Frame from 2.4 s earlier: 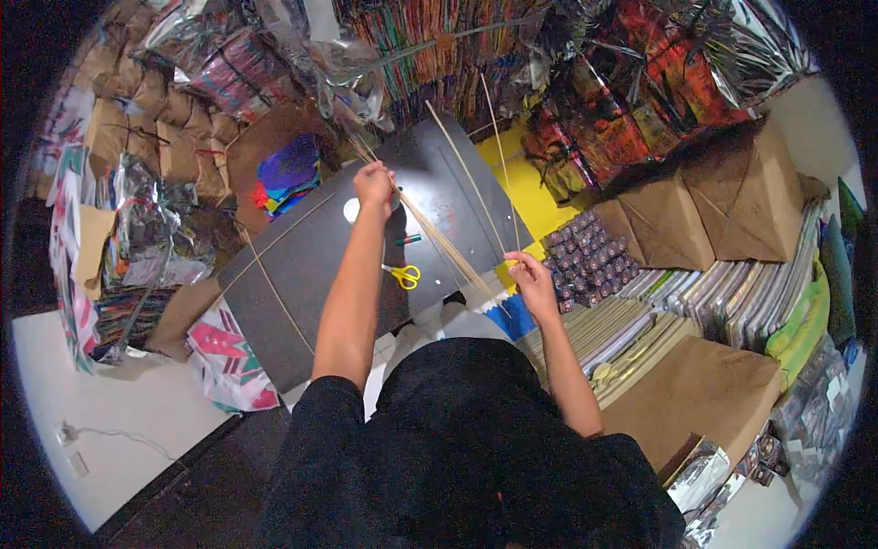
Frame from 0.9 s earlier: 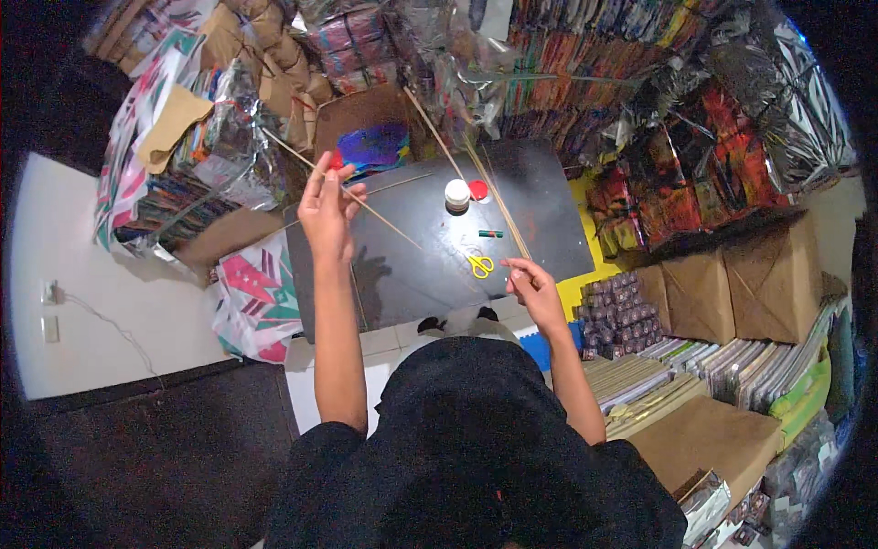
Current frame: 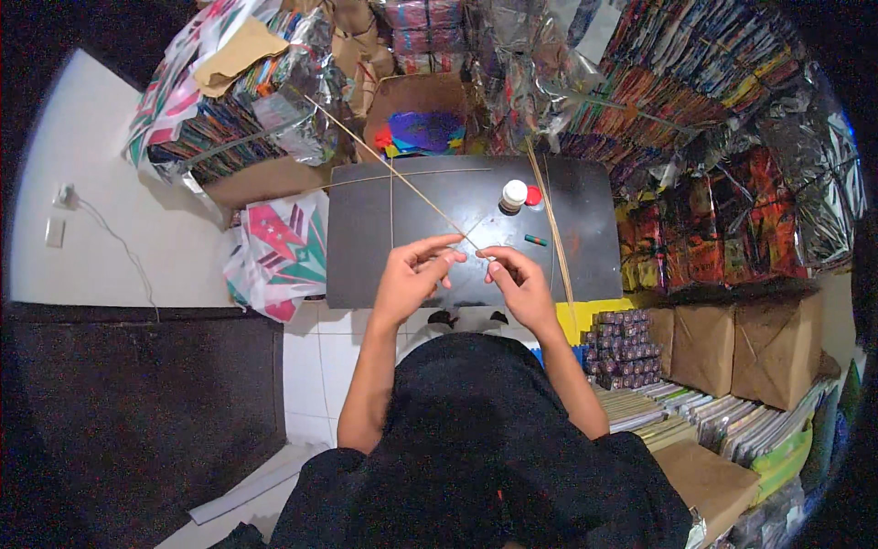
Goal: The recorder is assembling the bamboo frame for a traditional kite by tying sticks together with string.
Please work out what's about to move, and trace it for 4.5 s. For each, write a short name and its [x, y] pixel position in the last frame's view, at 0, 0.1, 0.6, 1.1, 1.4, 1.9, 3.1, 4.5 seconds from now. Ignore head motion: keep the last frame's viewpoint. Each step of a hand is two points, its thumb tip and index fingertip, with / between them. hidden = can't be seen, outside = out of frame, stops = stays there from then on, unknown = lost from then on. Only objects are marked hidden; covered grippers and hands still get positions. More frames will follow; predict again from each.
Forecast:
long bamboo spar: [416, 191] [415, 194] [422, 219] [439, 235] [455, 234] [468, 231] stops
thin bamboo cross stick: [457, 244] [456, 244] [460, 248] [447, 248] [462, 245] [474, 242] stops
bundle of bamboo sticks: [551, 220] [551, 220] [551, 220] [553, 221] [555, 234] [554, 231] [554, 228] [564, 241]
left hand: [453, 258]/[458, 237] [454, 259]/[458, 242] [463, 251]/[462, 246] [454, 246]/[454, 245] [466, 246]/[464, 246] [479, 242]/[478, 242] stops
right hand: [492, 266]/[481, 255] [491, 266]/[479, 256] [491, 278]/[481, 269] [551, 295]/[555, 290] [564, 308]/[575, 297] [575, 301]/[577, 299] [571, 298]/[576, 300] [609, 307]/[605, 301]

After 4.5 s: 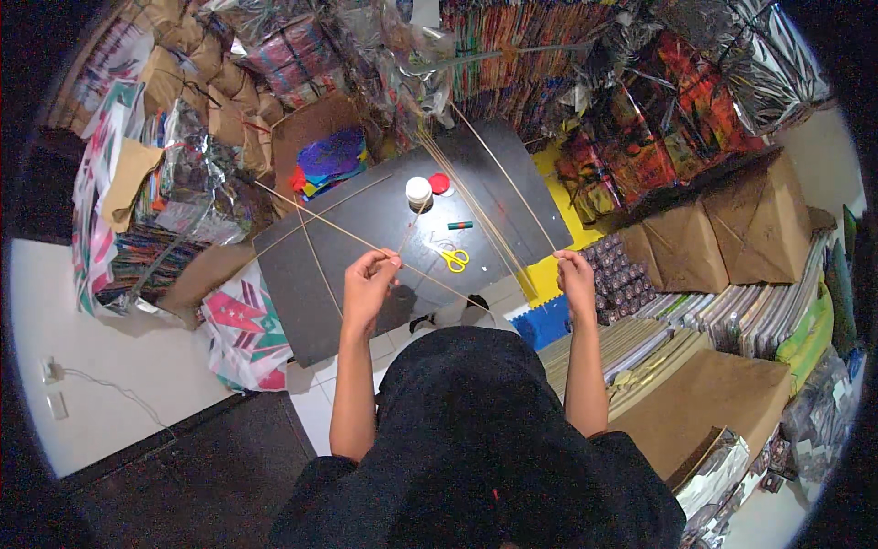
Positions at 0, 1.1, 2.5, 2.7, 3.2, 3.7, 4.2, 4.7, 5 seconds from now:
single bamboo stick: hidden hidden [492, 224] [493, 224] [496, 215] [524, 199] [520, 192] stops
right hand: [560, 260]/[554, 255] [555, 263]/[556, 259] [544, 304]/[542, 300] [543, 302]/[542, 297] [551, 296]/[546, 289] [561, 284]/[559, 277] [559, 284]/[560, 279] [530, 303]/[533, 298] [528, 299]/[532, 296]

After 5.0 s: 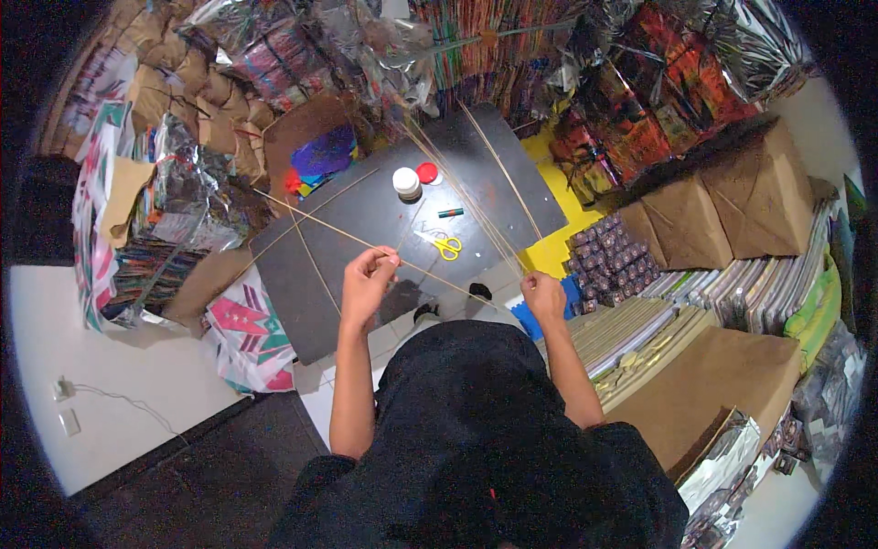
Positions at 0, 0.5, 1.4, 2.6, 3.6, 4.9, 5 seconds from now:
single bamboo stick: hidden [474, 203] [481, 204] [490, 175] [483, 183] stops
right hand: [525, 283]/[530, 280] [526, 279]/[529, 279] [536, 272]/[537, 271] [562, 253]/[563, 252] [552, 257]/[556, 259] [522, 282]/[526, 276] [522, 283]/[526, 277]

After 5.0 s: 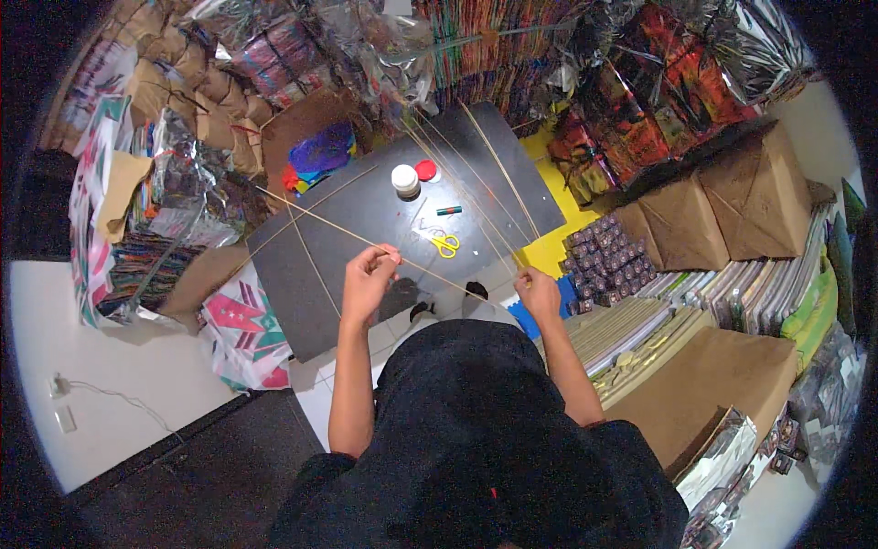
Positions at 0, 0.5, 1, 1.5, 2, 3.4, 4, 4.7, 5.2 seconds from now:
long bamboo spar: [380, 247] [380, 248] [382, 245] [369, 220] [365, 221] [371, 223] [367, 222] [350, 228] [355, 233]
thin bamboo cross stick: [391, 255] [392, 255] [395, 254] [380, 224] [372, 225] [386, 226] [387, 227] [370, 230] [370, 233]
single bamboo stick: [475, 209] [472, 200] [471, 191] [384, 214] [380, 215] [376, 210] [381, 215] [389, 240] [387, 243]
left hand: [396, 257]/[398, 254] [396, 257]/[397, 255] [400, 255]/[400, 253] [384, 225]/[386, 221] [375, 222]/[377, 218] [386, 224]/[384, 220] [387, 226]/[385, 221] [373, 228]/[371, 224] [368, 231]/[366, 228]
right hand: [520, 282]/[524, 275] [527, 275]/[528, 269] [531, 273]/[531, 267] [520, 280]/[518, 273] [520, 274]/[518, 269] [493, 284]/[487, 280] [494, 285]/[489, 281] [487, 280]/[485, 275] [483, 279]/[476, 273]

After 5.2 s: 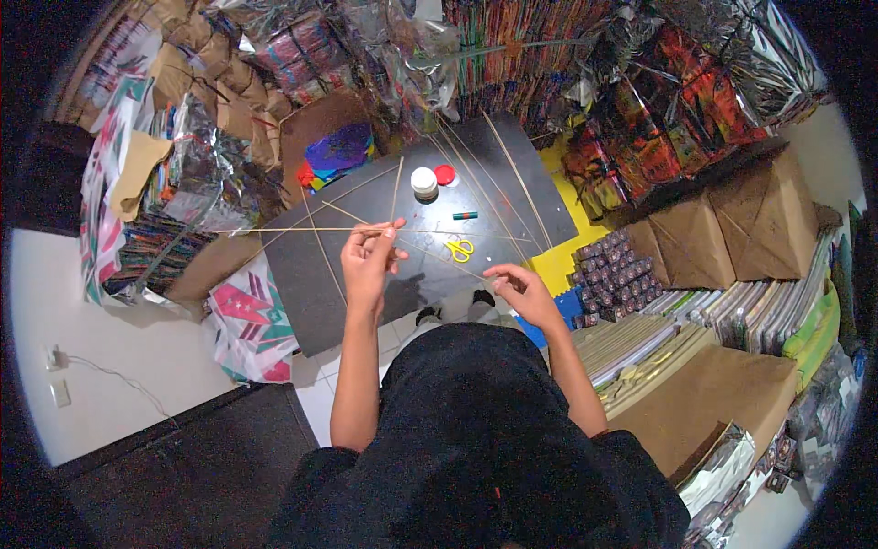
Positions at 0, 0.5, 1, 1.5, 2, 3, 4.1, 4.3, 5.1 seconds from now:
long bamboo spar: [375, 229] [401, 234] [405, 236] [394, 236] [369, 264] [342, 277] [287, 310] [277, 316] [278, 324]
thin bamboo cross stick: [390, 231] [398, 236] [368, 235] [334, 242] [338, 266] [360, 277] [326, 320] [327, 323] [322, 327]
single bamboo stick: [405, 242] [495, 144] [481, 149] [523, 153] [500, 167] [483, 180] hidden hidden hidden
left hand: [388, 229]/[385, 225] [397, 234]/[395, 235] [365, 224]/[378, 219] [330, 230]/[347, 226] [332, 257]/[348, 258] [355, 273]/[369, 273] [330, 337]/[333, 322] [331, 337]/[330, 324] [324, 333]/[327, 327]
right hand: [496, 284]/[489, 278] [516, 235]/[503, 228] [516, 231]/[506, 229] [535, 234]/[527, 226] [522, 206]/[522, 200] [388, 282]/[383, 277] [346, 299]/[327, 281] [340, 316]/[322, 297] [334, 323]/[321, 302]

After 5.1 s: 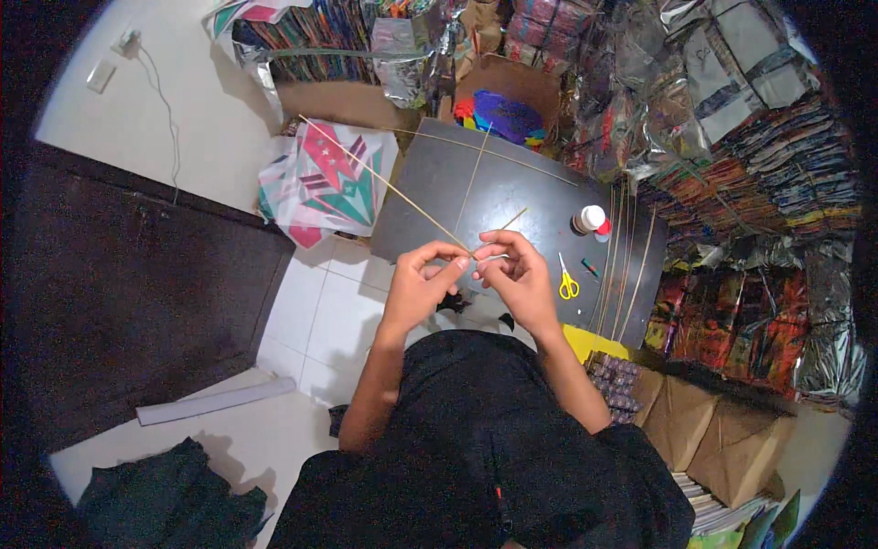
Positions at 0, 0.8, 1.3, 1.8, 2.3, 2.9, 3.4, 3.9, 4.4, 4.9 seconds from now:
long bamboo spar: [425, 215] [432, 215] [434, 216] [436, 217] [440, 217] [429, 226] [408, 228] [407, 220] [428, 222] [486, 192]
thin bamboo cross stick: [466, 257] [473, 256] [476, 255] [479, 255] [483, 257] [440, 243] [411, 234] [422, 232] [436, 231] [504, 220]
piece of white string: [522, 246] [522, 246] [522, 246] [522, 246] [522, 246] [522, 246] [522, 246] [501, 227] [505, 220] [500, 228]
left hand: [464, 263]/[466, 260] [473, 263]/[471, 257] [475, 259]/[475, 254] [476, 260]/[478, 256] [480, 260]/[482, 257] [455, 249]/[457, 246] [414, 234]/[418, 233] [425, 229]/[430, 232] [439, 233]/[442, 234] [503, 223]/[505, 225]
right hand: [484, 264]/[485, 237] [490, 264]/[491, 237] [491, 264]/[494, 235] [496, 263]/[497, 235] [502, 264]/[502, 237] [495, 269]/[494, 257] [512, 226]/[515, 224] [505, 218]/[510, 217] [508, 204]/[509, 206] [518, 213]/[515, 213]

